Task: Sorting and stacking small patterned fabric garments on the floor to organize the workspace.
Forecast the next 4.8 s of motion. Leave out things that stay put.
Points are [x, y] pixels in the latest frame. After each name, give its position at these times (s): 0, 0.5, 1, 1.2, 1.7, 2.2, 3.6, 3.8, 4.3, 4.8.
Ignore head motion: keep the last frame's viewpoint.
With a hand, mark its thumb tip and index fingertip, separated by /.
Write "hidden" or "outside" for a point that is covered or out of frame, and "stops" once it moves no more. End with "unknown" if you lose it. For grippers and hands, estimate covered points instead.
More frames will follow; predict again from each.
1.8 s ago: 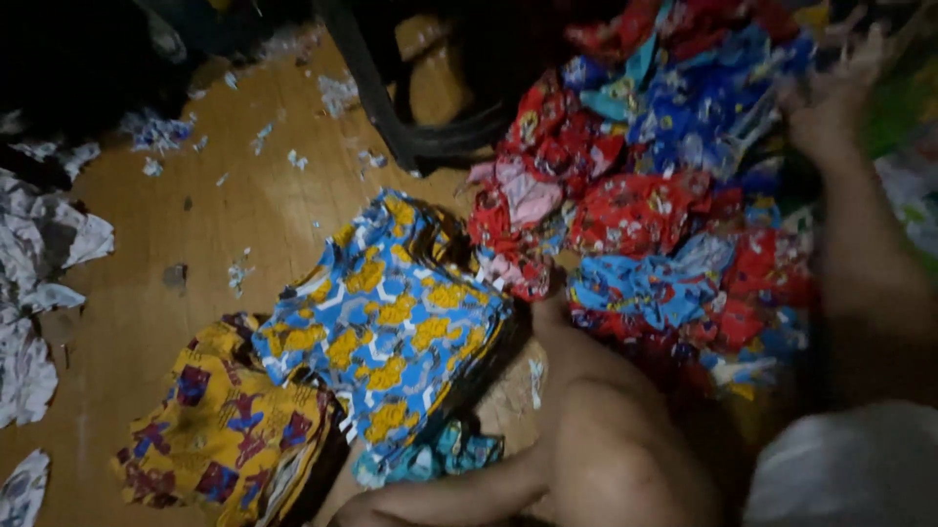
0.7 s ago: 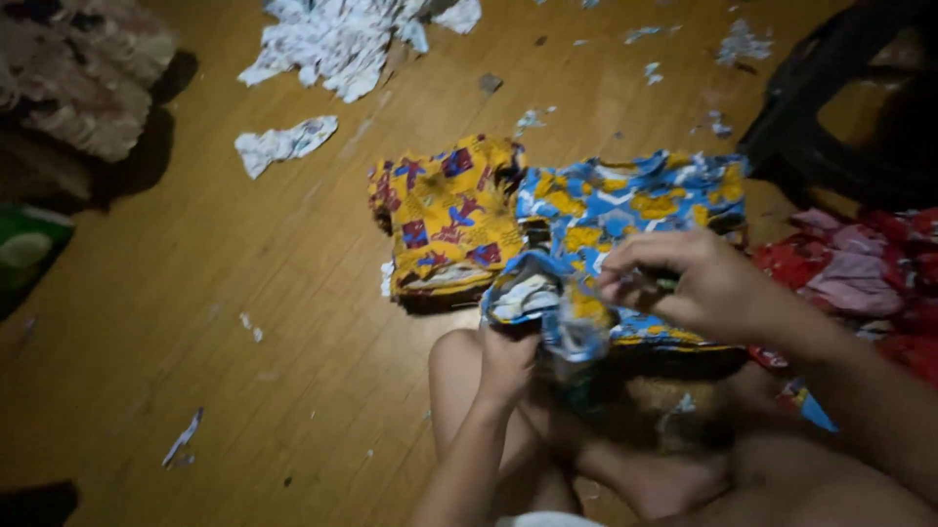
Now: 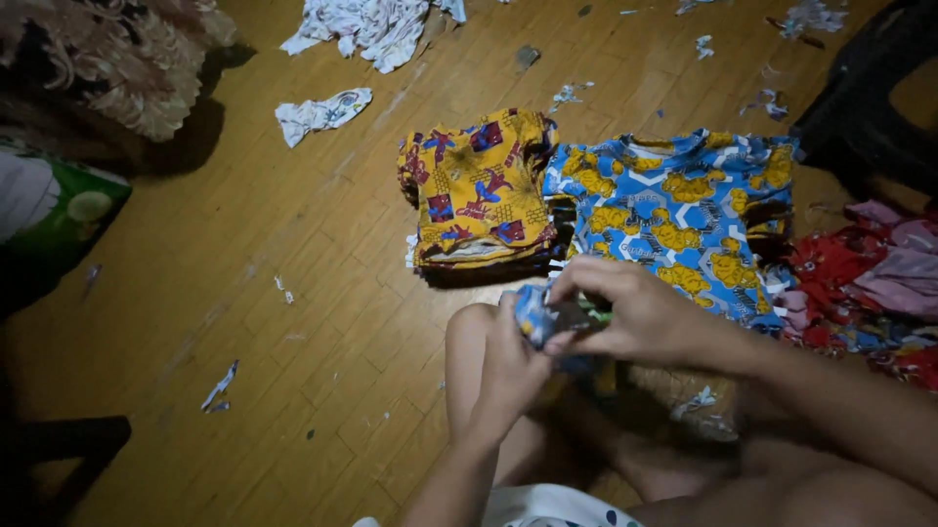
blue and yellow cartoon-print shirt: [554, 329] [560, 331] [575, 335] [564, 324] [560, 332] [572, 338] [597, 315] [572, 345] [565, 340] [571, 327]
black and green thread snips: [586, 312] [611, 303] [618, 271] [609, 282] [596, 298] [615, 302] [634, 247] [605, 264] [635, 252] [612, 278]
left hand: [580, 331]/[541, 309] [496, 286]/[517, 269] [535, 306]/[525, 307] [525, 305]/[515, 310] [524, 306]/[516, 312] [548, 317]/[537, 316] [566, 324]/[560, 338] [533, 293]/[562, 292] [529, 290]/[547, 279] [557, 303]/[560, 281]
right hand: [552, 346]/[556, 309] [584, 327]/[579, 331] [593, 287]/[581, 246] [602, 299]/[577, 271] [597, 322]/[580, 296] [590, 327]/[578, 292] [612, 264]/[623, 294] [587, 275]/[586, 294] [615, 265]/[609, 224] [608, 292]/[595, 258]

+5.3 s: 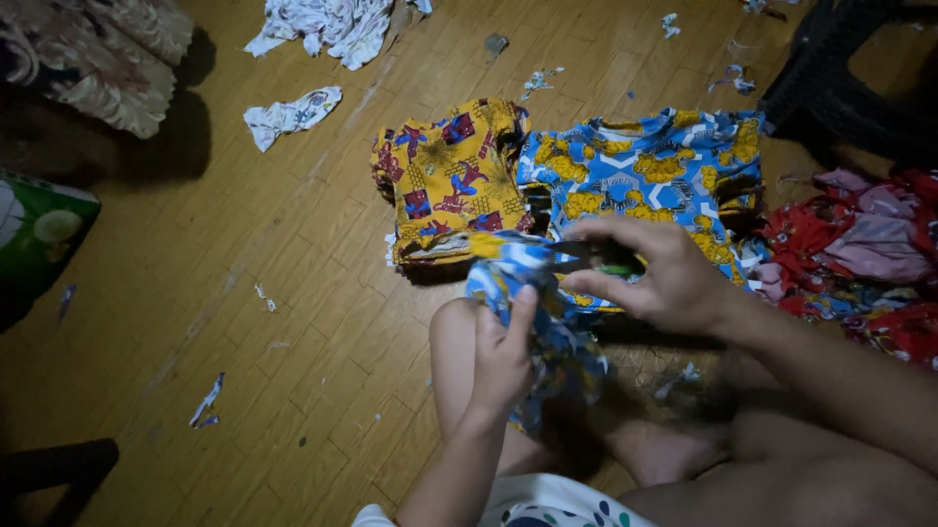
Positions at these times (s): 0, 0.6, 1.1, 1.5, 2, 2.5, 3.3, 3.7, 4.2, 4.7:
blue and yellow cartoon-print shirt: [535, 315] [558, 344] [548, 315] [550, 307] [571, 339] [528, 287] [532, 297] [532, 299] [531, 300] [483, 348]
black and green thread snips: [594, 258] [625, 251] [609, 260] [601, 259] [592, 258] [601, 251] [590, 276] [595, 270] [591, 274] [542, 249]
left hand: [540, 295]/[547, 292] [505, 330]/[516, 322] [527, 279]/[534, 288] [506, 284]/[496, 259] [520, 285]/[538, 289] [552, 292]/[528, 262] [558, 298]/[529, 261] [555, 296]/[523, 259] [558, 297]/[537, 274] [427, 307]/[398, 276]
right hand: [571, 287]/[561, 229] [597, 290]/[574, 231] [576, 308]/[558, 271] [589, 302]/[582, 292] [576, 272]/[583, 276] [594, 266]/[576, 231] [586, 297]/[575, 276] [591, 292]/[576, 269] [571, 310]/[564, 276] [527, 272]/[530, 255]

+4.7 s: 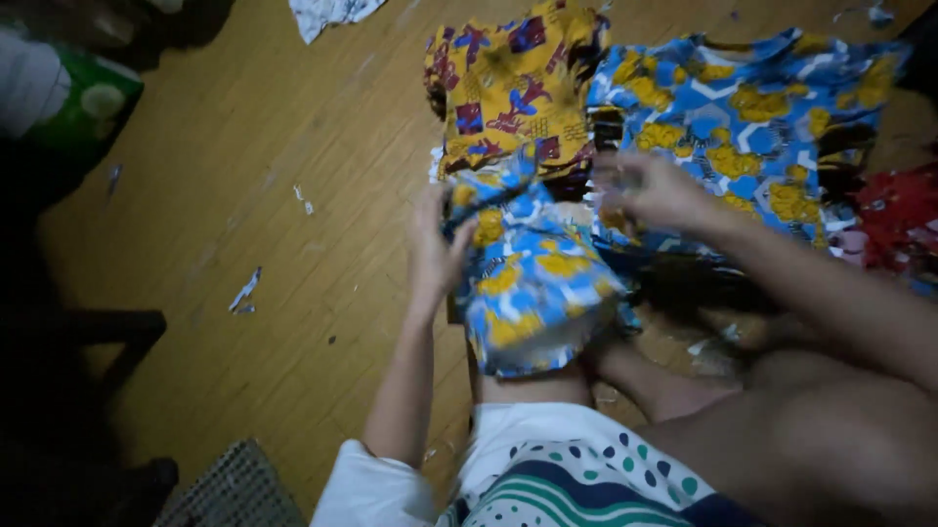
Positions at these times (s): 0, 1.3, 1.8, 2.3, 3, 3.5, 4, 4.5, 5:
blue and yellow cartoon-print shirt: [531, 278] [686, 72] outside [486, 54] [883, 170] [773, 263] [886, 140] [868, 66] [766, 181]
black and green thread snips: [619, 179] hidden hidden hidden outside hidden hidden hidden hidden
left hand: [477, 226]/[451, 189] [461, 44]/[495, 44] outside outside outside unknown

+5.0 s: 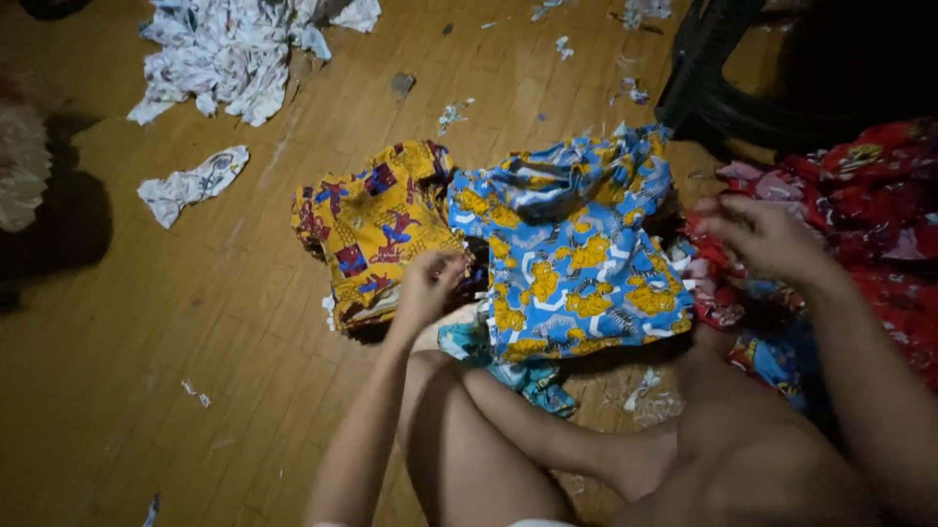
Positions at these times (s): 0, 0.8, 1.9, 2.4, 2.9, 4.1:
blue and yellow cartoon-print shirt: [575, 256] [583, 269] [563, 235] stops
red patterned garment: hidden hidden [934, 336] [934, 336] [934, 336] [881, 260]
left hand: [457, 266]/[460, 256] [470, 181]/[462, 189] [456, 303]/[438, 275] unknown
right hand: [710, 230]/[697, 215] [644, 165]/[659, 144] [791, 210]/[793, 192] outside [908, 439]/[933, 444] [811, 287]/[820, 282]

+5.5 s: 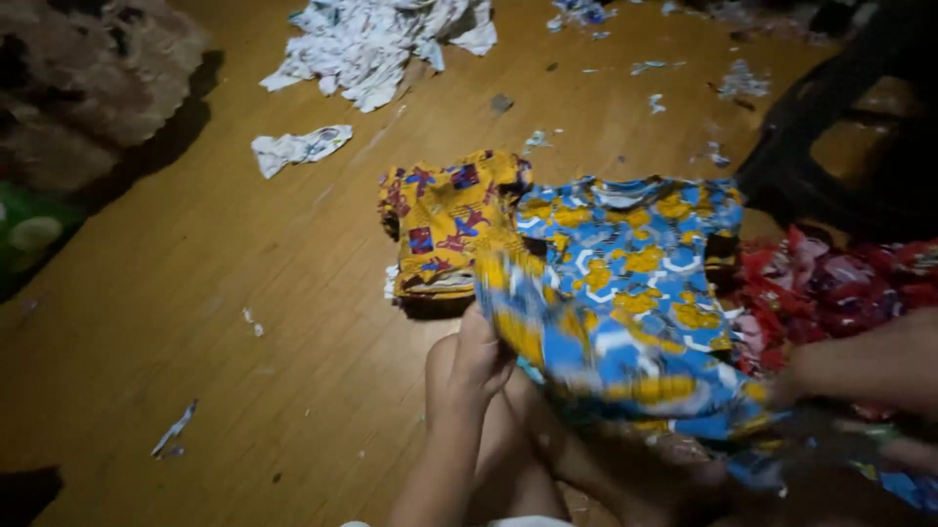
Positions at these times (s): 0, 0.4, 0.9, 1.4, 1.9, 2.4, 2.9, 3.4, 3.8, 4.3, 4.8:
blue and yellow cartoon-print shirt: [623, 359] [583, 452] [495, 380] [524, 362] [540, 369] [538, 340] [528, 360] [515, 337] [509, 327] stops
black and green thread snips: hidden [641, 388] [550, 294] [565, 282] [578, 298] [586, 282] [569, 293] [594, 280] [567, 300] [576, 286] [576, 301]
left hand: [516, 310]/[524, 292] [557, 397]/[567, 379] [455, 282]/[461, 275] [514, 332]/[501, 301] [522, 350]/[510, 334] [517, 327]/[498, 306] [494, 312]/[507, 310] [546, 315]/[504, 282] [552, 319]/[498, 285] [558, 320]/[511, 287] [561, 324]/[518, 295]
right hand: [785, 464]/[788, 439] [668, 413]/[635, 409] [529, 331]/[516, 305] [550, 311]/[538, 304] [553, 332]/[555, 317] [566, 310]/[564, 310] [554, 311]/[554, 322] [579, 283]/[566, 259] [566, 318]/[556, 292] [565, 303]/[561, 283] [568, 312]/[562, 300]

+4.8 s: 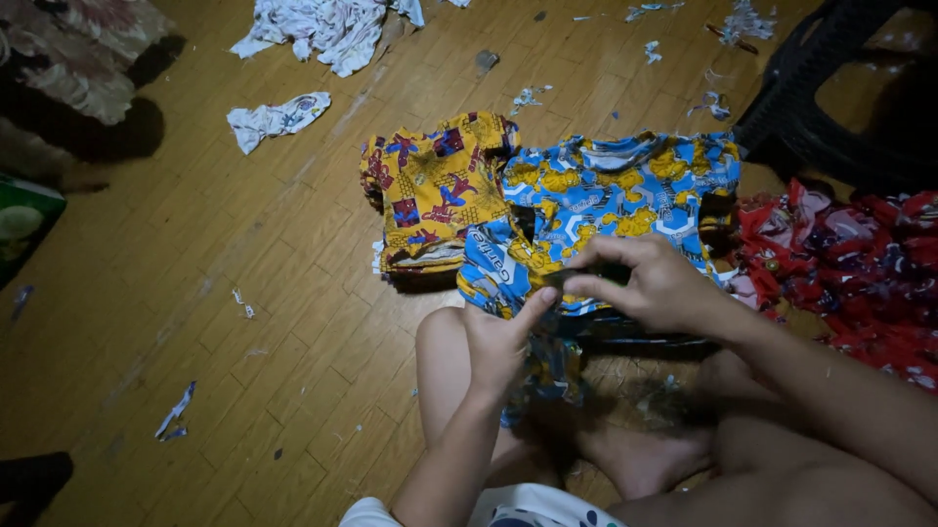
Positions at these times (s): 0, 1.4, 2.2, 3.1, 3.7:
blue and yellow cartoon-print shirt: [520, 300] [582, 284] [546, 333] [515, 294] [517, 328]
black and green thread snips: [586, 275] [644, 223] [608, 271] [589, 269] [627, 215]
left hand: [569, 299]/[523, 267] [598, 300]/[569, 286] [510, 286]/[542, 268] [558, 295]/[526, 265] [471, 346]/[444, 333]
right hand: [577, 287]/[571, 274] [616, 254]/[608, 249] [585, 288]/[586, 288] [592, 293]/[582, 257] [603, 227]/[597, 217]

